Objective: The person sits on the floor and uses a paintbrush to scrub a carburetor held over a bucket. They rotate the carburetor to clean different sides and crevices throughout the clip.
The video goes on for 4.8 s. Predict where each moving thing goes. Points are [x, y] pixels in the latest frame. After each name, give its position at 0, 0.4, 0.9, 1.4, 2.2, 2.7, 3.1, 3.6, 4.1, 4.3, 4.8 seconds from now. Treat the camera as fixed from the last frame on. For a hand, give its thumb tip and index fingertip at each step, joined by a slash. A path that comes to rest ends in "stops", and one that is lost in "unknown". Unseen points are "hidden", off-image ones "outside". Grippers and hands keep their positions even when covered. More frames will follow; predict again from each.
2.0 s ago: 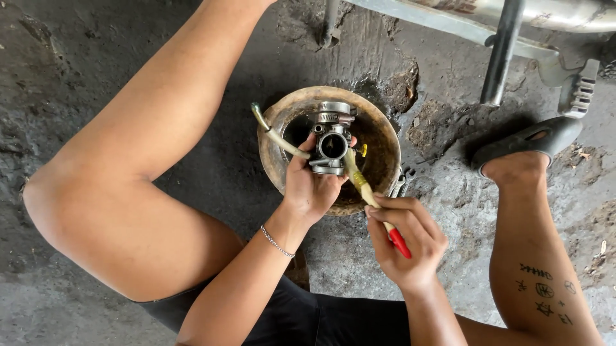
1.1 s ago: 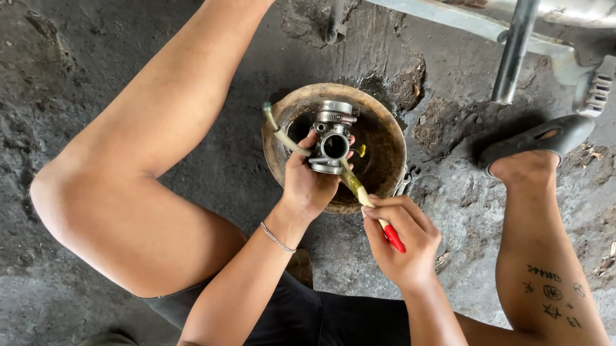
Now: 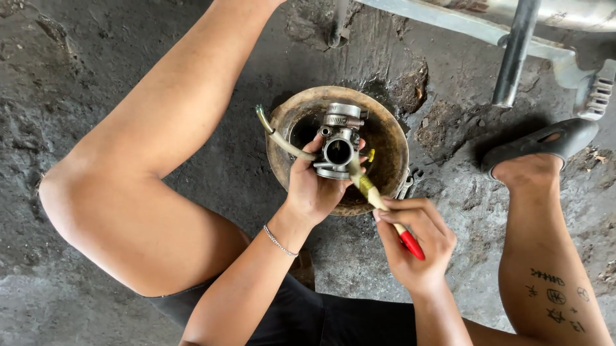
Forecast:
metal carburetor with hose: [340, 142] [311, 129] [318, 131] [339, 144] [367, 162] [383, 164] [383, 172] [375, 172] [384, 158] [378, 157] [376, 162]
paintbrush with red-tipped handle: [384, 210] [386, 177] [368, 170] [396, 219] [420, 243] [490, 263] [526, 284] [525, 280] [503, 265] [497, 269] [504, 276]
left hand: [321, 137]/[351, 135] [291, 129]/[322, 124] [299, 131]/[327, 127] [321, 138]/[350, 133] [349, 156]/[367, 156] [353, 160]/[389, 154] [358, 166]/[409, 157] [349, 166]/[399, 150] [360, 150]/[409, 139] stops
right hand: [378, 215]/[382, 217] [387, 182]/[389, 184] [362, 171]/[367, 168] [395, 228]/[406, 234] [409, 250]/[413, 243] [470, 257]/[472, 256] [490, 279]/[495, 275] [484, 279]/[509, 272] [473, 270]/[488, 261] [468, 282]/[476, 274] [481, 295]/[480, 271]

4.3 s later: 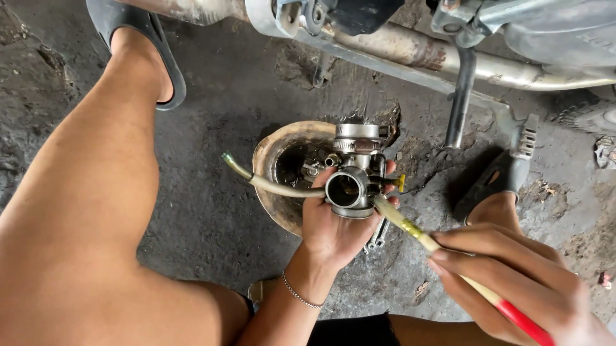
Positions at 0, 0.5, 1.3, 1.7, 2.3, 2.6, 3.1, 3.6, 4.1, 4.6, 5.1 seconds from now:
metal carburetor with hose: [355, 172] [354, 176] [350, 180] [341, 181] [363, 200] [368, 202] [369, 203] [367, 201] [359, 193] [351, 185] [342, 182]
paintbrush with red-tipped handle: [452, 261] [457, 266] [445, 261] [474, 270] [508, 249] [497, 253] [510, 236] [506, 231] [481, 227] [462, 233] [449, 235]
left hand: [335, 166]/[377, 156] [336, 168]/[380, 158] [330, 168]/[380, 165] [326, 172]/[371, 163] [347, 177]/[396, 176] [349, 184]/[376, 175] [352, 184]/[391, 182] [352, 186]/[390, 177] [339, 176]/[365, 168] [327, 180]/[376, 171] [322, 175]/[375, 165]
right hand: [430, 275]/[436, 267] [440, 285]/[438, 262] [427, 276]/[430, 264] [462, 286]/[482, 278] [501, 243]/[515, 240] [472, 250]/[478, 242] [503, 242]/[508, 230] [497, 227]/[505, 222] [460, 229]/[467, 218] [438, 236]/[451, 222] [425, 240]/[436, 232]

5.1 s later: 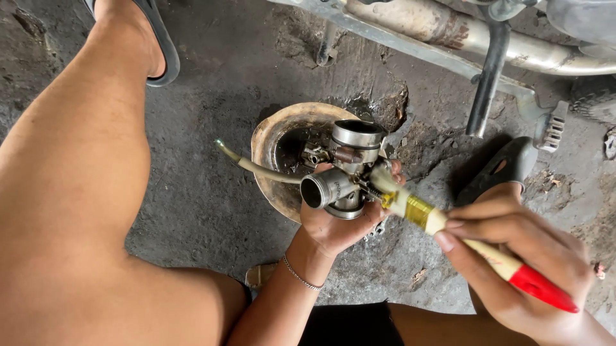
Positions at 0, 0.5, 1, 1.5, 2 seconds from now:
metal carburetor with hose: [348, 171] [342, 155] [341, 152] [333, 143] [303, 133]
paintbrush with red-tipped handle: [467, 236] [462, 220] [454, 216] [472, 208] [377, 176]
left hand: [326, 164]/[384, 154] [331, 160]/[379, 150] [337, 157]/[370, 144] [307, 140]/[353, 132] [288, 139]/[286, 121]
right hand: [439, 240]/[452, 232] [436, 221]/[453, 213] [429, 222]/[442, 214] [451, 213]/[464, 203] [374, 180]/[371, 174]

